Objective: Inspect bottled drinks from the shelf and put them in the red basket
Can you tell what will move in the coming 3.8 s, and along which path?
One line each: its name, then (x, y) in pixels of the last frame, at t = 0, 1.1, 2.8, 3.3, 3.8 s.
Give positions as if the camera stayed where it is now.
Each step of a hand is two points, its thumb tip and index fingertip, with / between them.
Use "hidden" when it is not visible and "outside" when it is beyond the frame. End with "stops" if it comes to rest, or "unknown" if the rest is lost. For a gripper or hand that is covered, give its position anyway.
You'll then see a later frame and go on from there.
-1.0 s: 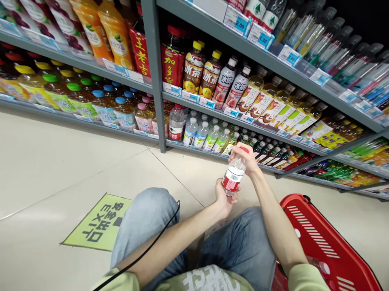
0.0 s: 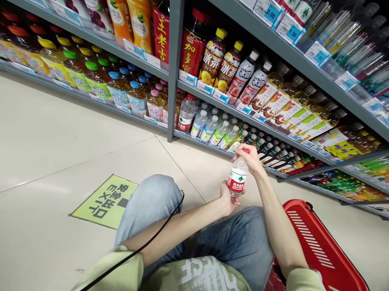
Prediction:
small water bottle with red cap and red-white label: (238, 176) (229, 154) outside stops
left hand: (230, 182)/(240, 185) (216, 156)/(220, 164) unknown
right hand: (234, 148)/(238, 155) (227, 163)/(233, 140) outside outside/(264, 21) (261, 38)/(264, 29)

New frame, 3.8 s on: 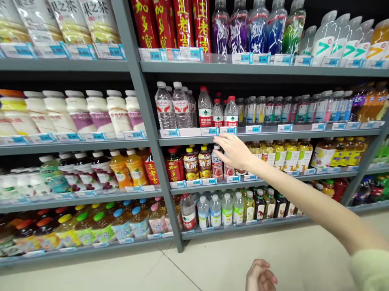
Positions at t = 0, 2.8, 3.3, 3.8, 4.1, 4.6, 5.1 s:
small water bottle with red cap and red-white label: hidden (245, 253) (252, 258) (265, 247) (267, 254) (272, 259) (272, 262)
left hand: (266, 262)/(266, 269) (236, 255)/(239, 253) (238, 263)/(243, 252) (275, 278)/(252, 239) outside/(270, 265) outside/(283, 277) outside/(283, 277)
right hand: (215, 152)/(215, 144) (240, 230)/(243, 228) (246, 223)/(245, 228) (260, 216)/(259, 222) (257, 223)/(256, 228) (260, 215)/(263, 234) (256, 217)/(259, 234)

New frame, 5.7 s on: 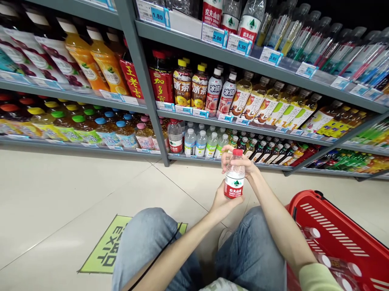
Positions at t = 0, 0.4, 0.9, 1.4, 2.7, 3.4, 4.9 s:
left hand: (247, 197)/(239, 184) (246, 197)/(240, 187) (244, 195)/(237, 185) (240, 194)/(231, 188) (246, 198)/(241, 189) (245, 197)/(242, 189) (247, 197)/(244, 191)

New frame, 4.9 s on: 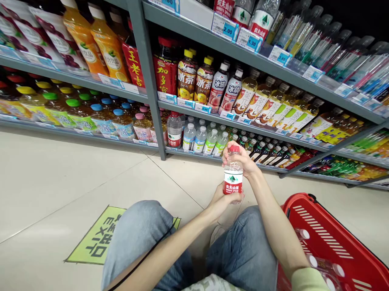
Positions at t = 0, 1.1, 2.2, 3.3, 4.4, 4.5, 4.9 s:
left hand: (245, 196)/(242, 190) (241, 188)/(231, 174) (237, 181)/(227, 169) (245, 199)/(238, 187) stops
right hand: (228, 159)/(230, 148) (232, 152)/(237, 143) unknown

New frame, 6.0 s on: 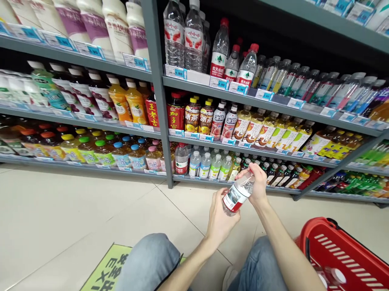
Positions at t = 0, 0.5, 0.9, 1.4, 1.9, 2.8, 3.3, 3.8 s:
small water bottle with red cap and red-white label: (238, 192) (242, 199) (247, 205) (249, 206) (243, 194) (243, 208) (243, 208) (247, 194)
left hand: (237, 212)/(229, 190) (250, 224)/(243, 213) (251, 233)/(257, 231) (251, 238)/(255, 231) (233, 200)/(237, 201) (238, 215)/(250, 232) (238, 214)/(252, 230) (235, 203)/(242, 206)
right hand: (250, 163)/(250, 171) (241, 169)/(243, 173) (254, 164)/(253, 176) (254, 164)/(258, 178) unknown

